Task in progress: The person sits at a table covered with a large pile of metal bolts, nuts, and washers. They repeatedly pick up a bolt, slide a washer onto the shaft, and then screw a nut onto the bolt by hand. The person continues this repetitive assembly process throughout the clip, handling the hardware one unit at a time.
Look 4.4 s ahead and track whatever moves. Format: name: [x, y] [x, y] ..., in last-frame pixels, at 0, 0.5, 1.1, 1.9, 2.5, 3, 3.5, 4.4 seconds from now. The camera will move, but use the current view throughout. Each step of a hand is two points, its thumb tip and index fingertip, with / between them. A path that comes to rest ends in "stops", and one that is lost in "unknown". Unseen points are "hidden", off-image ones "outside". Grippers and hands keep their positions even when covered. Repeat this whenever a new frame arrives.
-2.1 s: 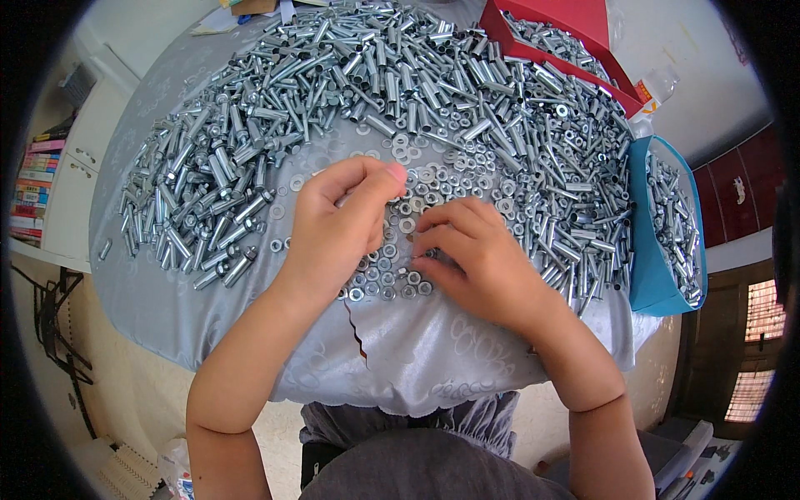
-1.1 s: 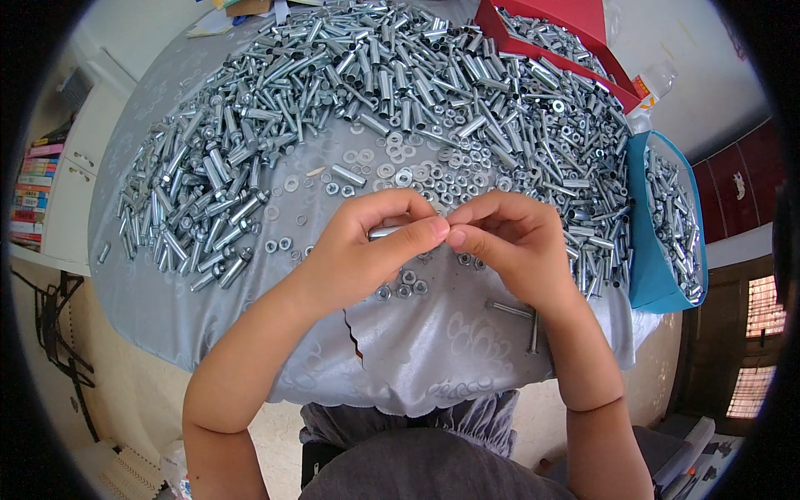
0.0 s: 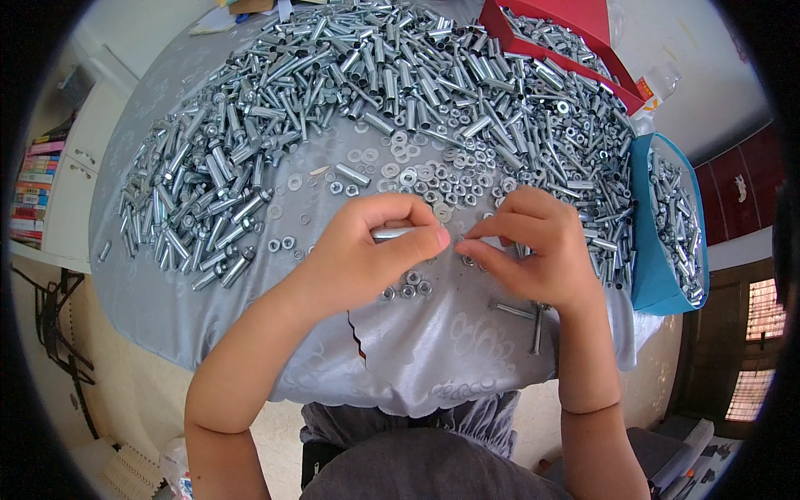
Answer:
silver sleeved anchor bolt: [392, 234] [384, 234] [392, 235] [401, 243] [401, 242] [401, 239] [402, 240] [418, 244]
silver hex nut: hidden [461, 250] [448, 238] [459, 252] [455, 252] [451, 245] [448, 250] [444, 250]
left hand: [442, 238]/[436, 252] [430, 235]/[429, 244] [436, 235]/[435, 248] [440, 215]/[436, 221] [444, 218]/[437, 222] [440, 215]/[434, 220] [439, 215]/[434, 223] [428, 200]/[429, 221]
right hand: [473, 253]/[482, 232] [467, 262]/[476, 245] [448, 257]/[455, 230] [453, 241]/[455, 247] [446, 277]/[455, 241] [446, 265]/[464, 235] [450, 263]/[463, 228] [441, 271]/[455, 241]

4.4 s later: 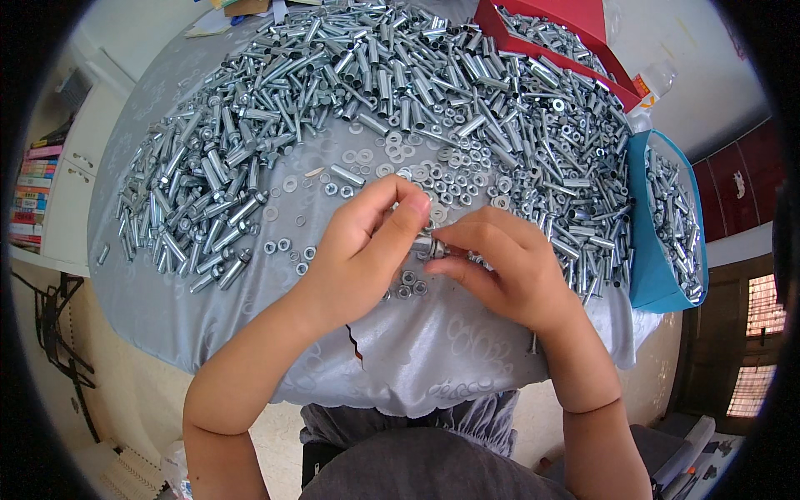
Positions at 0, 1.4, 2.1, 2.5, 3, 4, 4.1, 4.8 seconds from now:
silver metal sleeve: hidden [350, 181] [376, 182] [447, 232] [454, 242] [435, 233] [437, 231] [428, 227]
long silver bolt: hidden hidden hidden [492, 199] [463, 202] [435, 249] [451, 239] [440, 230]
left hand: [422, 200]/[423, 221] [323, 185]/[349, 168] [358, 193]/[376, 162] [434, 255]/[445, 212] [448, 268]/[453, 215] [422, 251]/[444, 162] [421, 249]/[458, 165] [440, 244]/[438, 217]
right hand: [436, 272]/[449, 241] [557, 165]/[562, 172] [535, 228]/[546, 219] [513, 199]/[516, 181] [469, 223]/[466, 191] [445, 250]/[446, 222] [443, 248]/[443, 223] [456, 234]/[450, 204]

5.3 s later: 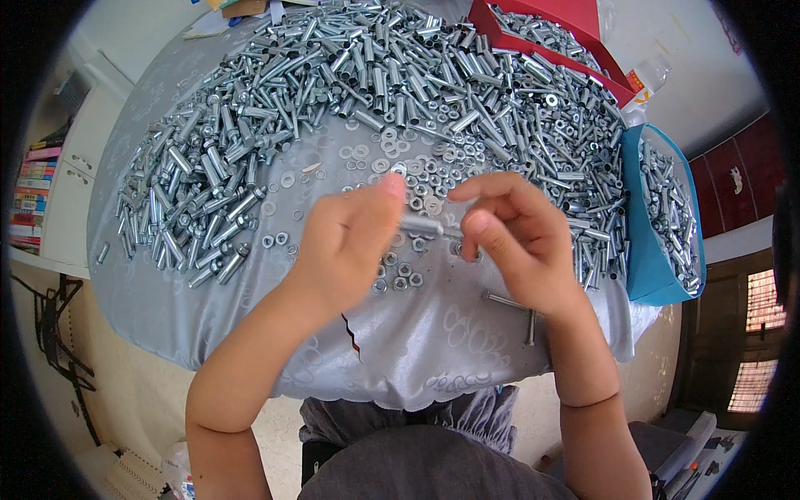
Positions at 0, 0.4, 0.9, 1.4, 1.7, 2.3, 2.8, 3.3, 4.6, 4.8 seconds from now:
silver metal sleeve: [419, 225] [372, 178] [389, 188] [406, 202] [409, 207] [419, 208] [409, 199] [406, 195] [422, 211] [420, 207]
long silver bolt: [438, 230] [401, 177] [418, 189] [433, 204] [437, 211] [444, 208] [441, 201] [437, 198] [451, 216] [449, 211]
flat metal washer: hidden hidden hidden [453, 204] [455, 209] [449, 207] [432, 199] [430, 196] [444, 213] [441, 208]
left hand: [392, 181]/[381, 239] [334, 132]/[339, 200] [355, 147]/[351, 212] [384, 164]/[363, 220] [390, 167]/[371, 223] [401, 173]/[383, 233] [386, 152]/[385, 212] [384, 148]/[363, 218] [404, 165]/[388, 227] [403, 164]/[387, 224]
right hand: [468, 216]/[459, 198] [484, 211]/[473, 188] [452, 218]/[450, 202] [461, 206]/[452, 203] [459, 214]/[452, 201] [458, 220]/[457, 205] [498, 235]/[500, 219] [499, 227]/[501, 210] [474, 216]/[465, 205] [468, 213]/[463, 199]

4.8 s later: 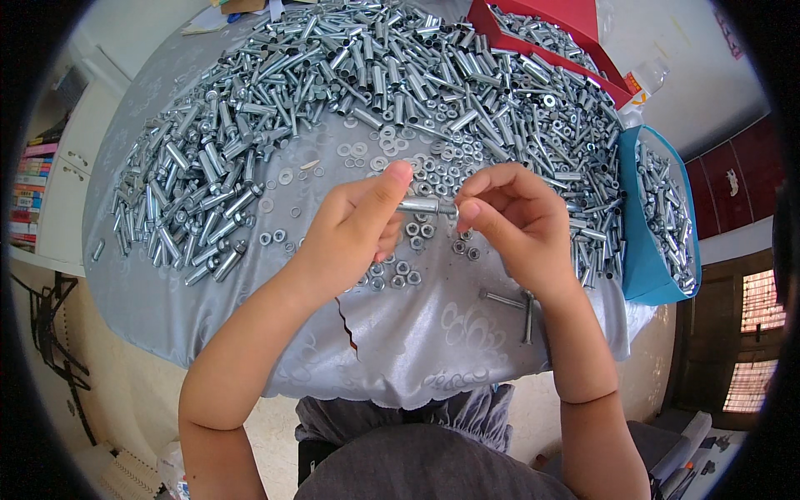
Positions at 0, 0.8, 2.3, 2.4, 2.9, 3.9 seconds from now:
silver metal sleeve: [418, 205] [421, 209] [417, 209] [417, 210] [424, 215] [422, 222]
long silver bolt: [446, 209] [451, 215] [445, 210] [446, 212] [448, 212] [448, 226]
flat metal washer: [439, 206] [444, 211] [439, 209] [439, 210] [443, 213] [444, 225]
silver hex nut: hidden hidden [455, 212] [455, 212] [457, 211] [456, 229]
left hand: [401, 162]/[384, 222] [408, 168]/[383, 229] [393, 161]/[376, 228] [395, 166]/[376, 228] [399, 181]/[381, 240] [400, 188]/[386, 242]
right hand: [465, 212]/[460, 197] [494, 228]/[505, 211] [452, 231]/[452, 194] [453, 232]/[450, 194] [454, 229]/[457, 201] [449, 255]/[457, 228]

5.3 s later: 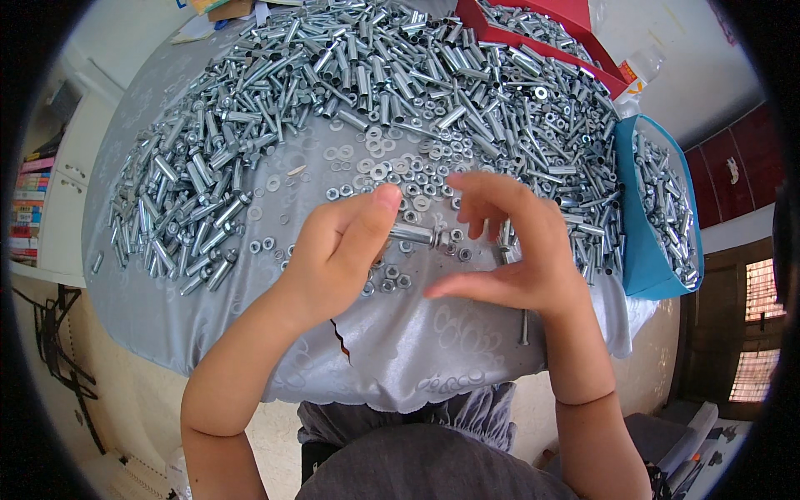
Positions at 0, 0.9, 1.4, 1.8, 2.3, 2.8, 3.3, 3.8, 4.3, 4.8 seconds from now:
silver metal sleeve: [411, 234] [417, 238] [425, 255] [180, 121] hidden hidden hidden hidden hidden hidden
silver metal sleeve: hidden hidden hidden hidden hidden hidden hidden [461, 115] [410, 155] [408, 188]
long silver bolt: hidden hidden hidden hidden hidden hidden [545, 177] [539, 150] [480, 172] [438, 197]
left hand: [386, 194]/[373, 252] [396, 200]/[384, 254] [410, 240]/[379, 254] [163, 127]/[209, 154] [278, 120]/[311, 161] [432, 306]/[427, 311] [429, 136]/[421, 118] [463, 129]/[451, 112] [422, 175]/[408, 154] [402, 204]/[398, 180]
right hand: [443, 263]/[453, 221] [434, 264]/[446, 229] [439, 262]/[455, 279] [502, 195]/[490, 209] [579, 127]/[562, 137] [556, 154]/[559, 153] [551, 184]/[542, 172] [548, 159]/[538, 149] [500, 188]/[487, 171] [466, 208]/[455, 191]

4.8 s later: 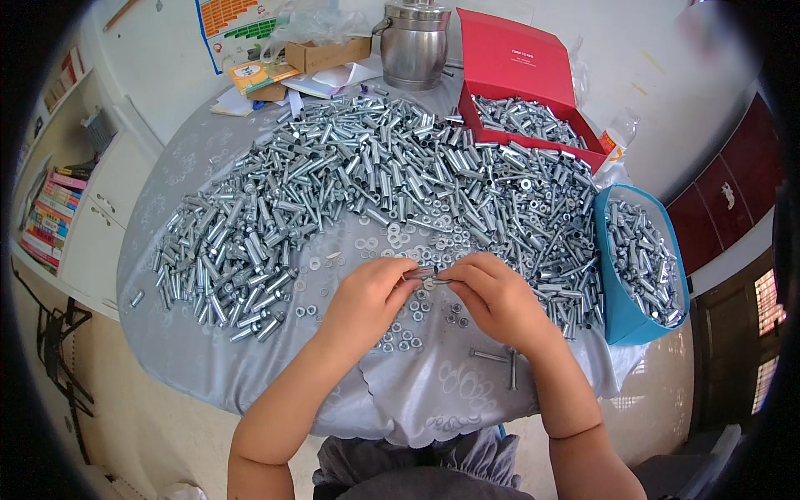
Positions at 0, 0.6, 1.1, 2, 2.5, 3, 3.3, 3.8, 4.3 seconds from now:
silver metal sleeve: [419, 272] [432, 290] [464, 274] [472, 288] [452, 308] [436, 298] [370, 275] [374, 282] [393, 289]
long silver bolt: [440, 279] [428, 292] hidden hidden [444, 314] [449, 295] [390, 265] [396, 277] [416, 286]
left hand: [414, 284]/[411, 266] [424, 300]/[422, 283] [432, 297]/[422, 258] [427, 318]/[443, 310] [426, 296]/[446, 320] [417, 276]/[416, 317] [360, 254]/[344, 303] [364, 263]/[348, 306] [385, 272]/[366, 303]
right hand: [461, 286]/[453, 275] [455, 293]/[435, 267] [450, 295]/[449, 284] [485, 258]/[464, 291] [465, 294]/[443, 302] [454, 295]/[433, 276] [465, 277]/[459, 257] [415, 320]/[407, 302] [435, 305]/[438, 291]

